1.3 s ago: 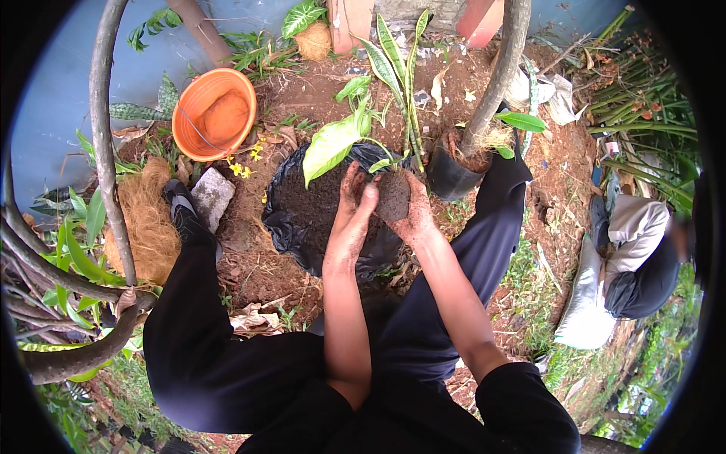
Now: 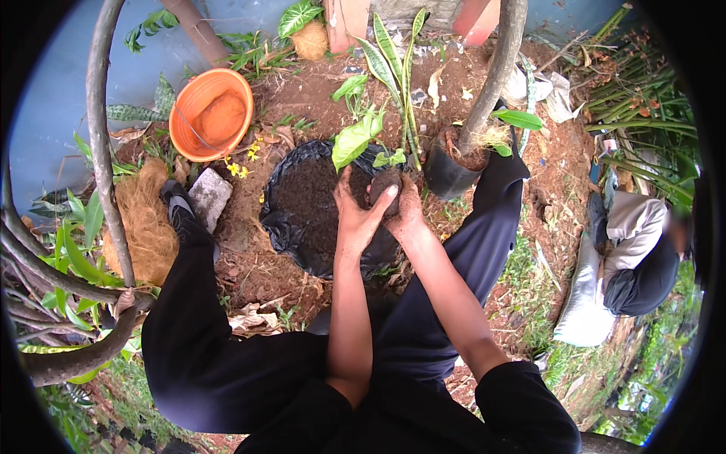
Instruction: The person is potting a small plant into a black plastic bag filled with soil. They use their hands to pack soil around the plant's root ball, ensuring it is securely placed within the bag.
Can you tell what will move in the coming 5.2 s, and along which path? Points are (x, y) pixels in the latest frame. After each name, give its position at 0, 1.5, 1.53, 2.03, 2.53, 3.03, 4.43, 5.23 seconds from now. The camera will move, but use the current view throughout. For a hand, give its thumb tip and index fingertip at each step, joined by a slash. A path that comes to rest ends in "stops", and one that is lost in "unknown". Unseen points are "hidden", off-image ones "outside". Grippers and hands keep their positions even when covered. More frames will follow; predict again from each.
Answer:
left hand: (386, 186)/(349, 169) (381, 204)/(373, 190) (377, 204)/(370, 189) (295, 153)/(297, 151) (384, 173)/(356, 157) (371, 189)/(353, 170) (364, 178)/(360, 165) (364, 176)/(361, 169)
right hand: (399, 173)/(381, 170) (408, 174)/(394, 172) (409, 174)/(394, 172) (414, 168)/(395, 167) (400, 171)/(379, 166) (394, 171)/(372, 173) stops

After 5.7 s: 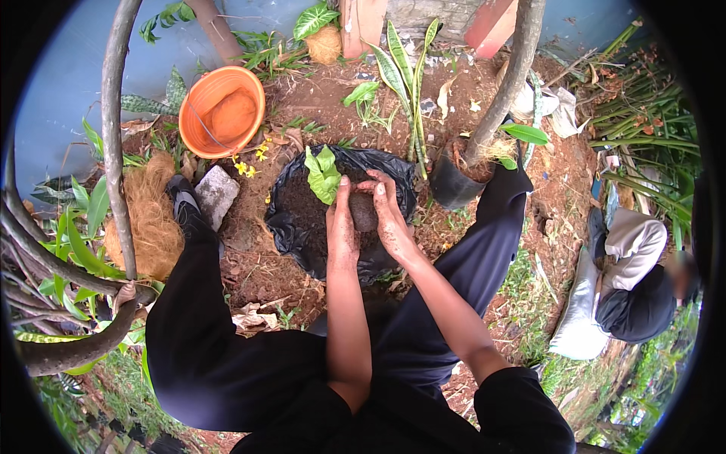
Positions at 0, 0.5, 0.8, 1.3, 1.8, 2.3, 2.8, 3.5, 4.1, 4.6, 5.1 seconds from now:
small leafy plant with soil root ball: (361, 210) (342, 215) (364, 207) (373, 217) (356, 201) (339, 213) (345, 218) (352, 205) (344, 217) (350, 209) (336, 211)
left hand: (341, 180)/(357, 183) (326, 189)/(341, 190) (377, 187)/(381, 192) (353, 191)/(366, 196) (332, 183)/(348, 175) (313, 192)/(329, 193) (328, 196)/(339, 198) (326, 184)/(337, 176) (325, 193)/(332, 199) (313, 187)/(338, 176) (313, 188)/(329, 190)
right hand: (380, 185)/(367, 173) (381, 185)/(373, 171) (409, 181)/(389, 167) (420, 175)/(394, 160) (368, 194)/(365, 184) (345, 231)/(356, 175) (349, 241)/(352, 184) (354, 221)/(358, 190) (352, 238)/(360, 179) (356, 217)/(356, 194) (345, 231)/(350, 181)

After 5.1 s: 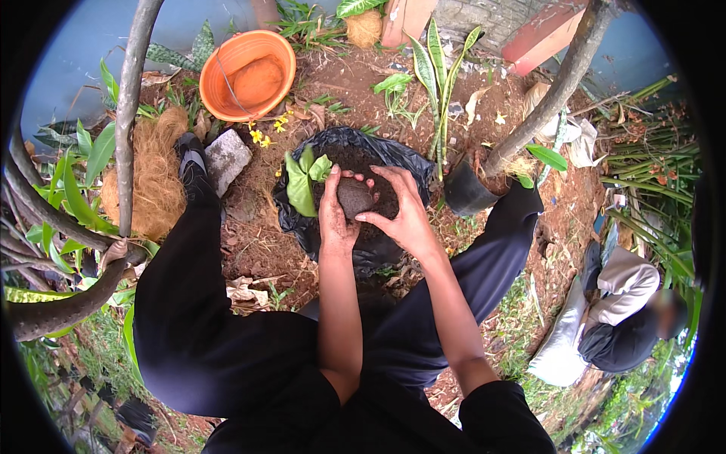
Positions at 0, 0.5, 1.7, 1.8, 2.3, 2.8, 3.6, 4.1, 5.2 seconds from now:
small leafy plant with soil root ball: (354, 196) (362, 202) (356, 201) (362, 200) (381, 194) (393, 188) (401, 185) (404, 183) (400, 174)
left hand: (335, 169)/(350, 174) (349, 177)/(357, 178) (341, 174)/(352, 177) (345, 171)/(360, 173) (344, 168)/(352, 169) (381, 225)/(355, 205) (341, 203)/(338, 202) (350, 185)/(349, 180) (336, 165)/(363, 151)
right hand: (362, 219)/(376, 168) (366, 224)/(383, 166) (362, 222)/(379, 172) (369, 209)/(380, 170) (398, 181)/(376, 181) (409, 181)/(385, 176) (415, 178)/(395, 171) (420, 177)/(399, 172) (414, 167)/(403, 159)

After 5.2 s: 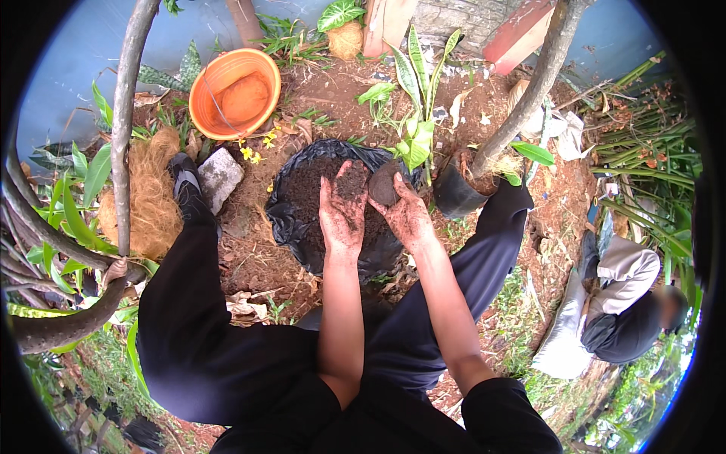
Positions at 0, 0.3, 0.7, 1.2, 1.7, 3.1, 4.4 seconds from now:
left hand: (323, 178)/(349, 163) (365, 177)/(367, 164) (355, 175)/(354, 156) (367, 181)/(350, 158) (346, 179)/(330, 158) (386, 185)/(370, 157) (383, 183)/(381, 157)
right hand: (399, 175)/(389, 167) (393, 178)/(390, 170) (405, 175)/(394, 166) (403, 178)/(387, 168) (401, 178)/(384, 168) (411, 174)/(393, 161) (416, 176)/(398, 161)

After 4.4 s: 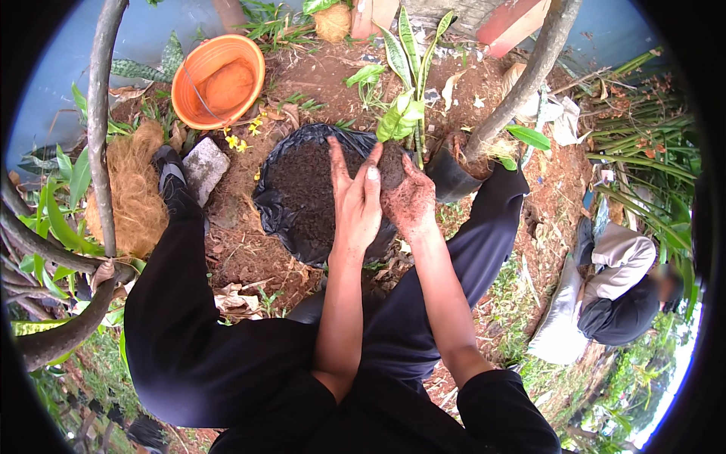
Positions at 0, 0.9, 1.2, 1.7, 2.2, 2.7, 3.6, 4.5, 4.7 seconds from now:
left hand: (371, 168)/(369, 142) (382, 178)/(374, 146) (394, 178)/(383, 144) (388, 175)/(375, 142) (395, 177)/(388, 144) (399, 179)/(383, 141) (386, 174)/(372, 141) (390, 174)/(385, 144) (388, 173)/(380, 142)

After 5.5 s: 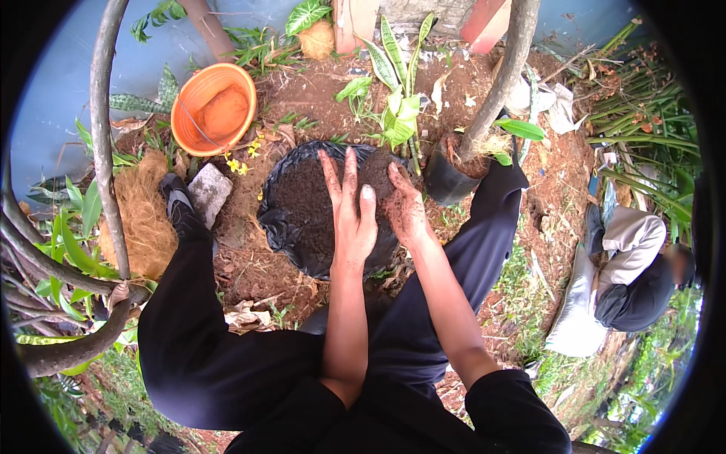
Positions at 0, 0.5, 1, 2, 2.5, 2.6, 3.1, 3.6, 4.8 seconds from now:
small leafy plant with soil root ball: (377, 174) (380, 173) (379, 173) (364, 180) (367, 181) (366, 181) (364, 184) (370, 181) (372, 195)
left hand: (368, 183)/(366, 154) (360, 181)/(367, 160) (360, 183)/(365, 172) (358, 175)/(325, 160) (360, 175)/(330, 164) (352, 176)/(333, 165) (314, 179)/(334, 162) (352, 177)/(343, 163) (352, 178)/(355, 165)
right hand: (394, 166)/(384, 158) (395, 165)/(383, 156) (394, 166)/(384, 154) (378, 171)/(371, 160) (382, 170)/(373, 160) (384, 169)/(372, 159) (365, 180)/(363, 165) (375, 175)/(368, 164) (382, 175)/(366, 171)

